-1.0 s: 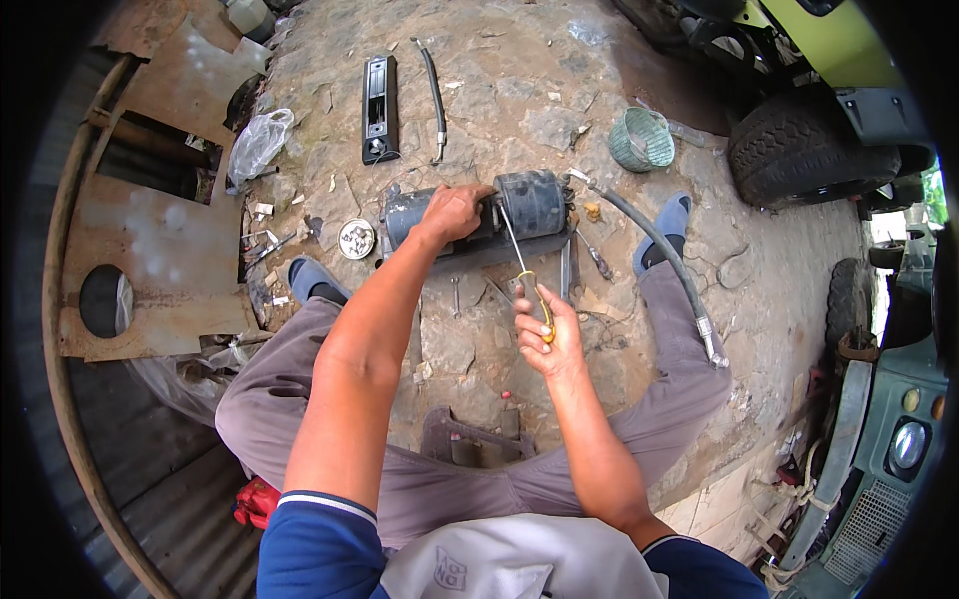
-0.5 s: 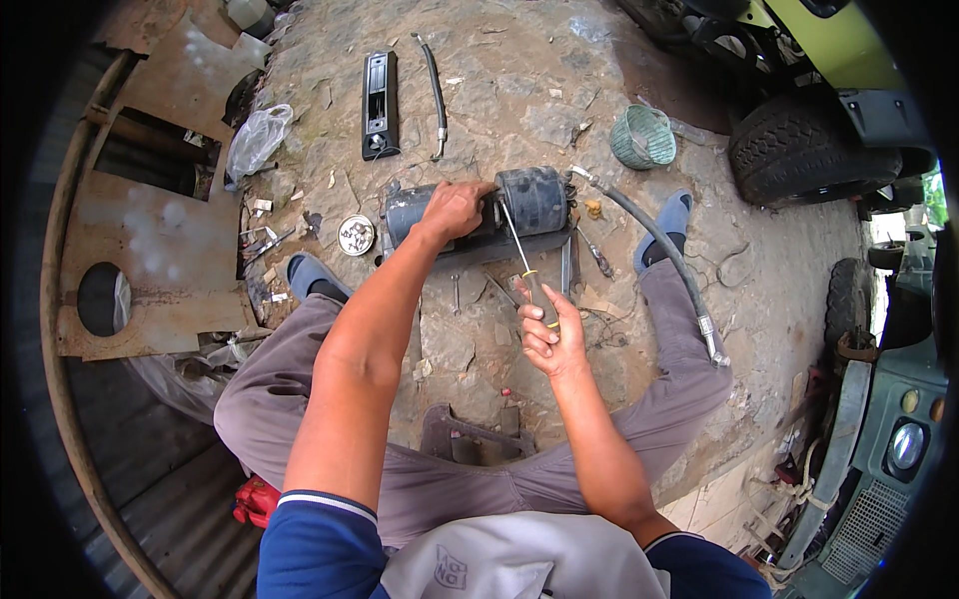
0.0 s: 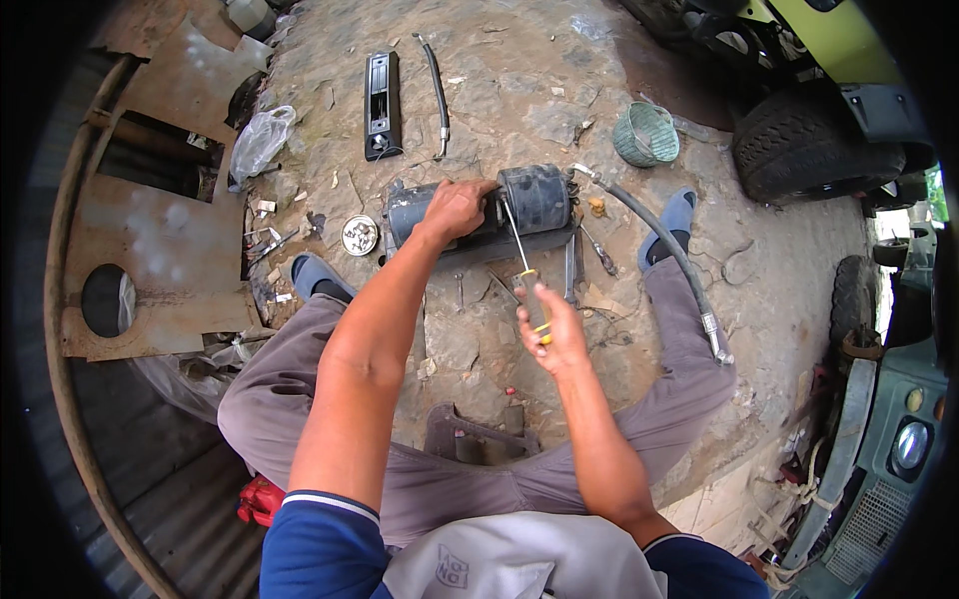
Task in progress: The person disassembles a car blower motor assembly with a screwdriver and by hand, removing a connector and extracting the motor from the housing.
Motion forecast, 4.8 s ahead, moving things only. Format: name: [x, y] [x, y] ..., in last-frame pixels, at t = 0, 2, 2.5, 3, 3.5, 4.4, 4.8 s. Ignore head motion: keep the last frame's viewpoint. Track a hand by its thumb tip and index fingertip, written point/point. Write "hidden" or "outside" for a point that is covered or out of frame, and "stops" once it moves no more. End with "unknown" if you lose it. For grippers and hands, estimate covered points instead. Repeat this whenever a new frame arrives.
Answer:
yellow and grey handled screwdriver: [527, 273] [527, 279] [523, 279] stops
left hand: [480, 204]/[494, 186] [498, 194]/[503, 202] [495, 194]/[501, 202] [492, 201]/[502, 206] [495, 197]/[497, 211] [498, 196]/[501, 214] [500, 195]/[504, 215]
right hand: [536, 291]/[531, 297] [551, 299]/[532, 317] [544, 300]/[528, 310] [539, 301]/[532, 307] [527, 303]/[523, 306] [515, 304]/[518, 307] [520, 306]/[530, 300]

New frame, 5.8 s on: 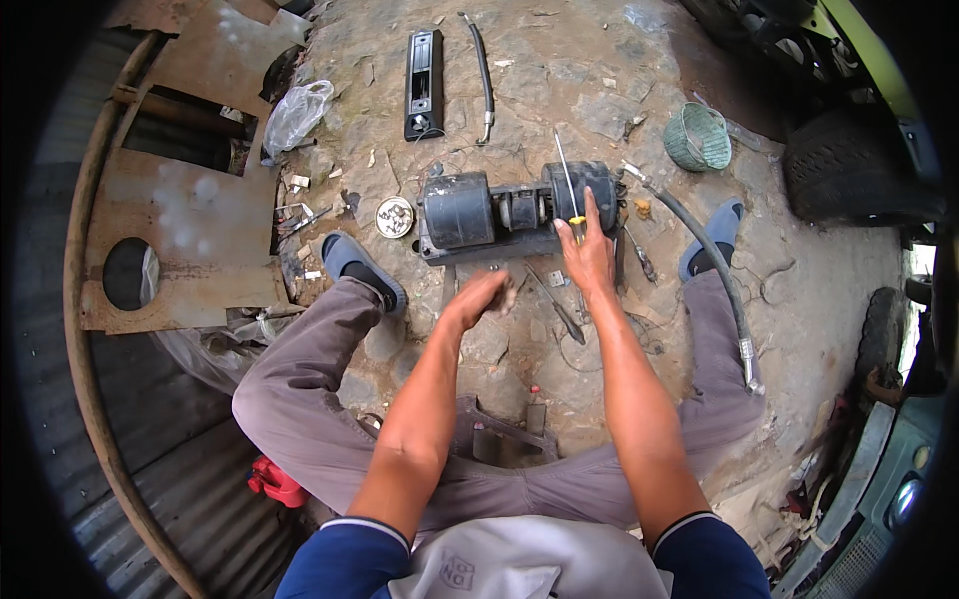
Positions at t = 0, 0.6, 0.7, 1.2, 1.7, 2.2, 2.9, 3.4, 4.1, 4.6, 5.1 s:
yellow and grey handled screwdriver: [577, 219] [582, 227] [581, 225] [580, 225] [521, 289] [512, 289] [515, 290] [518, 294] [512, 287] [510, 287] [503, 286]
left hand: [508, 273]/[511, 290] [396, 234]/[389, 239] [395, 233]/[388, 238] [427, 197]/[419, 190] [479, 205]/[460, 177] stops
right hand: [564, 223]/[593, 194] [566, 227]/[597, 194] [565, 226]/[596, 192] [564, 227]/[597, 196] [520, 291]/[515, 295] [514, 293]/[504, 299] [512, 293]/[502, 308] [515, 291]/[497, 310] [524, 287]/[499, 299] [527, 292]/[505, 302] [505, 299]/[523, 300]

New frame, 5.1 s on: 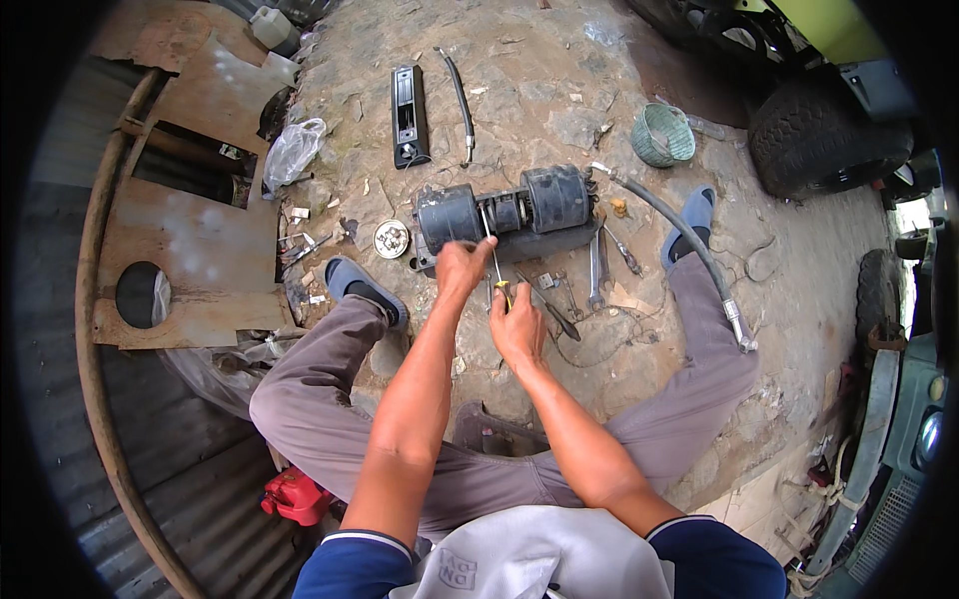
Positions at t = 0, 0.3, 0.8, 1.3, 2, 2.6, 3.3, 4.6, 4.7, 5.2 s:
yellow and grey handled screwdriver: [501, 282] [504, 278] [500, 274] [504, 273] [504, 274] [505, 277] [506, 283] [507, 289] [505, 291] [545, 288]
left hand: [490, 237]/[484, 251] [499, 235]/[504, 247] [494, 229]/[503, 237] [498, 230]/[506, 234] [496, 230]/[505, 234] [490, 230]/[501, 231] [479, 206]/[476, 197] [484, 209]/[476, 202] [484, 208]/[477, 202] [487, 201]/[478, 197]
right hand: [503, 292]/[519, 293] [523, 291]/[500, 301] [521, 296]/[491, 302] [517, 301]/[506, 306] [512, 303]/[504, 310] [513, 304]/[502, 309] [507, 297]/[508, 306] [506, 306]/[522, 298] [505, 310]/[521, 302] [538, 295]/[553, 288]

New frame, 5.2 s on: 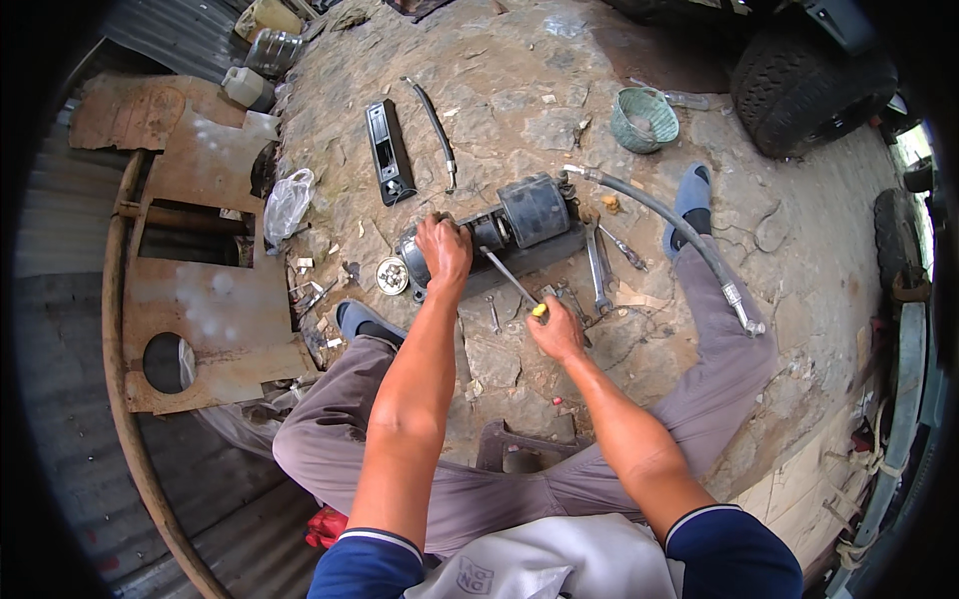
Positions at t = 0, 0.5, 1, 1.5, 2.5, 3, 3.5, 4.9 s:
yellow and grey handled screwdriver: [536, 305] [525, 212] [524, 192] [519, 181] [518, 173] [525, 174] [533, 192] [549, 260]
black blower motor assembly with hose: [491, 238] [486, 238] [486, 231] [483, 225] [484, 220] [487, 219] [479, 226] [486, 220]
left hand: [462, 231]/[453, 228] [462, 238]/[457, 232] [462, 220]/[457, 212] [462, 207]/[456, 200] [462, 199]/[454, 196] [471, 235]/[459, 235] [394, 289]/[390, 291] [452, 228]/[445, 169]
right hand: [530, 315]/[545, 304] [511, 219]/[526, 187] [505, 199]/[522, 173] [501, 186]/[520, 163] [501, 179]/[521, 159] [506, 181]/[523, 161] [512, 192]/[532, 169] [545, 276]/[549, 262]

